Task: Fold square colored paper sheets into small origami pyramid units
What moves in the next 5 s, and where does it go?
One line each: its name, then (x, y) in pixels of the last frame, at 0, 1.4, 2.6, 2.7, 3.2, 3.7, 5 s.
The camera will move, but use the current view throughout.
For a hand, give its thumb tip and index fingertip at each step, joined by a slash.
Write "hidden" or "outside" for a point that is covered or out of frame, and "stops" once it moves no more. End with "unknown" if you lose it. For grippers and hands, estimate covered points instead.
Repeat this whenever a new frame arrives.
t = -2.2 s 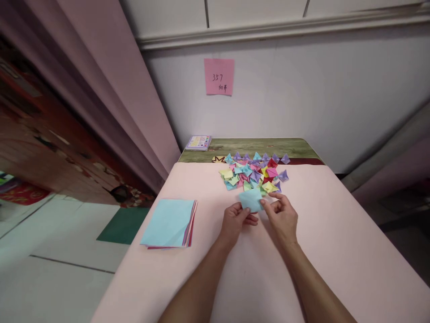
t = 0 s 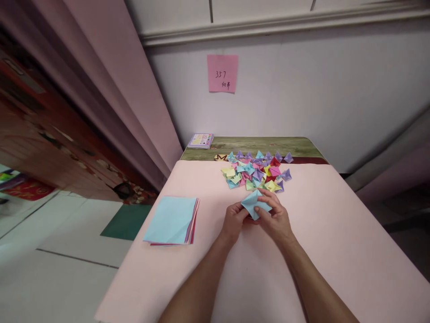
left hand: (255, 207)/(258, 207) (252, 205)/(247, 201) (256, 209)/(252, 207) (254, 208)/(251, 207) (247, 203)/(247, 199) (247, 203)/(248, 201) (245, 206)/(250, 199)
right hand: (257, 208)/(255, 201) (256, 207)/(255, 207) (257, 205)/(256, 207) (257, 204)/(257, 205) (253, 209)/(257, 204) (251, 212)/(253, 208) (251, 214)/(247, 204)

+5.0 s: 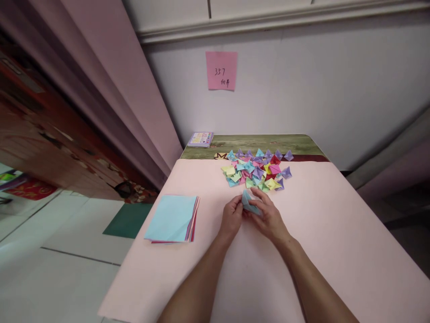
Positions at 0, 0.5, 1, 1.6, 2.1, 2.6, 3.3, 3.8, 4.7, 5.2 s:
left hand: (244, 204)/(250, 197) (243, 202)/(246, 194) (247, 210)/(255, 198) (247, 209)/(252, 197) (247, 209)/(248, 196) (247, 209)/(251, 197) (254, 217)/(261, 210) (258, 211)/(260, 210) (255, 204)/(254, 213) (256, 205)/(255, 207)
right hand: (251, 212)/(247, 202) (254, 212)/(250, 203) (253, 209)/(250, 206) (253, 211)/(248, 205) (251, 211)/(249, 209) (248, 217)/(247, 211) (251, 211)/(250, 208) (258, 201)/(256, 203) (261, 198)/(260, 198) (258, 201)/(258, 195)

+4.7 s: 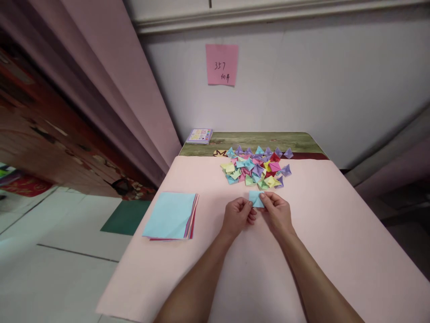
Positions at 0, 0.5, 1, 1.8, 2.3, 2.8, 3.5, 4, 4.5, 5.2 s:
light blue folded origami unit: (256, 198) (251, 201) (249, 198) (253, 203) (251, 199) (249, 196) (250, 196) (251, 199) (249, 203) (249, 199)
left hand: (255, 202)/(253, 210) (255, 203)/(254, 204) (254, 202)/(255, 201) (252, 200)/(256, 208) (249, 199)/(255, 205) (254, 202)/(251, 201) (250, 199)/(247, 198) (251, 200)/(247, 198) (244, 197)/(241, 196) (251, 201)/(245, 202)
right hand: (261, 195)/(259, 196) (257, 199)/(258, 193) (254, 204)/(252, 196) (253, 203)/(251, 200) (254, 205)/(247, 201) (256, 200)/(254, 197) (255, 201)/(254, 200) (254, 201)/(255, 196) (254, 201)/(256, 206) (255, 201)/(256, 203)

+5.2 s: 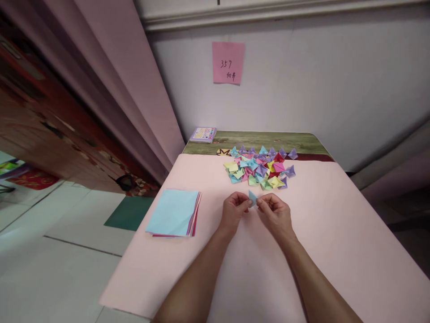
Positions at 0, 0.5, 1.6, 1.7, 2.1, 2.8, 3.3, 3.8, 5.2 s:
left hand: (254, 201)/(248, 201) (254, 200)/(253, 207) (257, 204)/(254, 203) (257, 205)/(253, 201) (254, 204)/(255, 201) (255, 205)/(255, 209) (255, 204)/(250, 199) (237, 193)/(239, 197) (244, 201)/(246, 199)

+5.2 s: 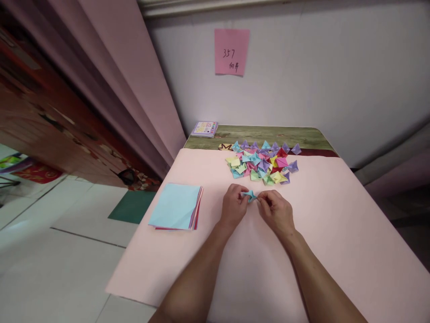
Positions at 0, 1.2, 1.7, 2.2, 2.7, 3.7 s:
light blue folded origami unit: (251, 195) (251, 195) (254, 196) (254, 199) (253, 199) (266, 175)
right hand: (262, 198)/(260, 199) (265, 198)/(265, 199) (263, 200)/(262, 201) (263, 202)/(256, 197) (264, 205)/(259, 204) (272, 192)/(271, 183)

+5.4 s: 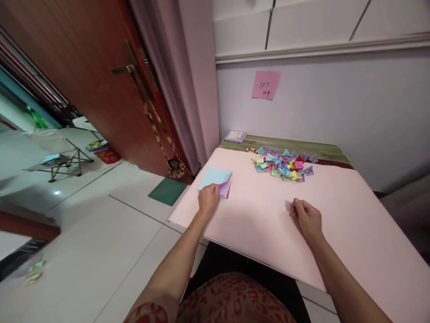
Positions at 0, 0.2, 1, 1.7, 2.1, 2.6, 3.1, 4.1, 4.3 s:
light blue square paper sheet: (214, 177) (216, 177) (225, 175) (266, 205) (265, 200) (264, 198) (262, 198) (263, 193) (264, 194)
left hand: (218, 186)/(220, 191) (217, 186)/(218, 190) (225, 187)/(230, 184) (249, 215)/(259, 207) (253, 207)/(254, 205) (252, 201)/(250, 192) (251, 201)/(250, 193) (264, 196)/(262, 200) (265, 199)/(263, 201)

